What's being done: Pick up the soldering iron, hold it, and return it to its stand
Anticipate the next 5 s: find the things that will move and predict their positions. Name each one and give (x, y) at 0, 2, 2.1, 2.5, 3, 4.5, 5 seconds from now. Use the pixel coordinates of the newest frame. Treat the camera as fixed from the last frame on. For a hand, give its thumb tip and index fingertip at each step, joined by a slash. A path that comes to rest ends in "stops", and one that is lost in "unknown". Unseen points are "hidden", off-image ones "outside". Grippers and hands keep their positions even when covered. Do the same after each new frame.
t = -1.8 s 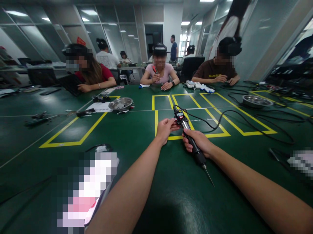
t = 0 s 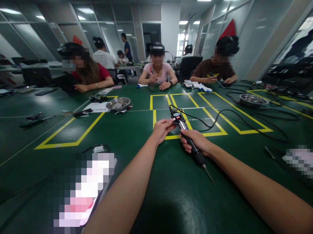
black corded electric screwdriver (soldering-iron-like tool): (189, 140) (226, 112) (214, 113) (186, 141) (187, 143) stops
left hand: (173, 120)/(171, 123) (174, 122)/(173, 123) (174, 121)/(173, 122) (162, 114)/(168, 120) (175, 118)/(172, 122) stops
right hand: (182, 130)/(181, 135) (215, 109)/(222, 110) (204, 108)/(209, 112) (180, 128)/(178, 134) (181, 130)/(179, 136) stops

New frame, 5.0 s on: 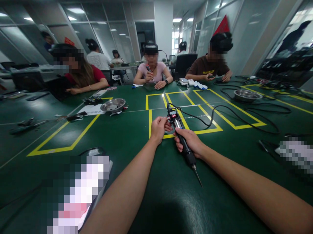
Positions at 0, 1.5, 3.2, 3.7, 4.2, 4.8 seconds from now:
black corded electric screwdriver (soldering-iron-like tool): (183, 140) (183, 142) hidden (215, 112) (180, 134) (181, 139)
left hand: (167, 117)/(167, 121) (169, 117)/(168, 123) (171, 123)/(169, 121) (168, 121)/(169, 120) (161, 113)/(164, 118) (163, 115)/(164, 121)

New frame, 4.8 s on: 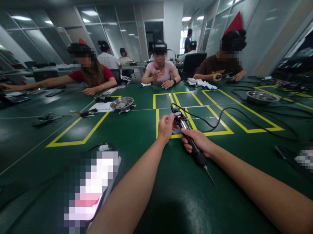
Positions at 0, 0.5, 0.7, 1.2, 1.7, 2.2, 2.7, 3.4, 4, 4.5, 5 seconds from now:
black corded electric screwdriver (soldering-iron-like tool): (190, 140) (190, 140) (190, 140) (189, 140) (190, 141) (191, 140) (191, 139) (191, 139) (206, 126) (251, 103) (229, 109)
left hand: (173, 114)/(173, 120) (175, 116)/(172, 122) (175, 116)/(172, 121) (174, 116)/(172, 122) (172, 117)/(173, 122) (172, 117)/(174, 122) (175, 116)/(174, 122) (176, 116)/(175, 123) (176, 117)/(176, 122) (179, 123)/(177, 120) (178, 122)/(177, 121)
right hand: (182, 130)/(182, 136) (181, 130)/(182, 136) (181, 130)/(181, 137) (182, 130)/(182, 136) (182, 129)/(182, 136) (183, 129)/(183, 135) (184, 128)/(183, 135) (184, 129)/(183, 135) (200, 117)/(201, 122) (242, 109)/(250, 107) unknown

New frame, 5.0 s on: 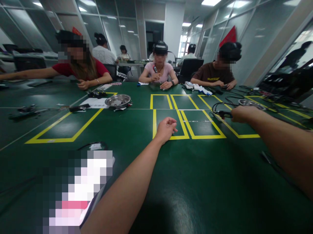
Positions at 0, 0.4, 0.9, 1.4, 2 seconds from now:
black corded electric screwdriver (soldering-iron-like tool): (224, 115) (208, 118) (191, 142) stops
left hand: (176, 124)/(176, 123) (175, 119)/(175, 124) (165, 113)/(171, 121) (176, 118)/(175, 123) (174, 119)/(173, 124)

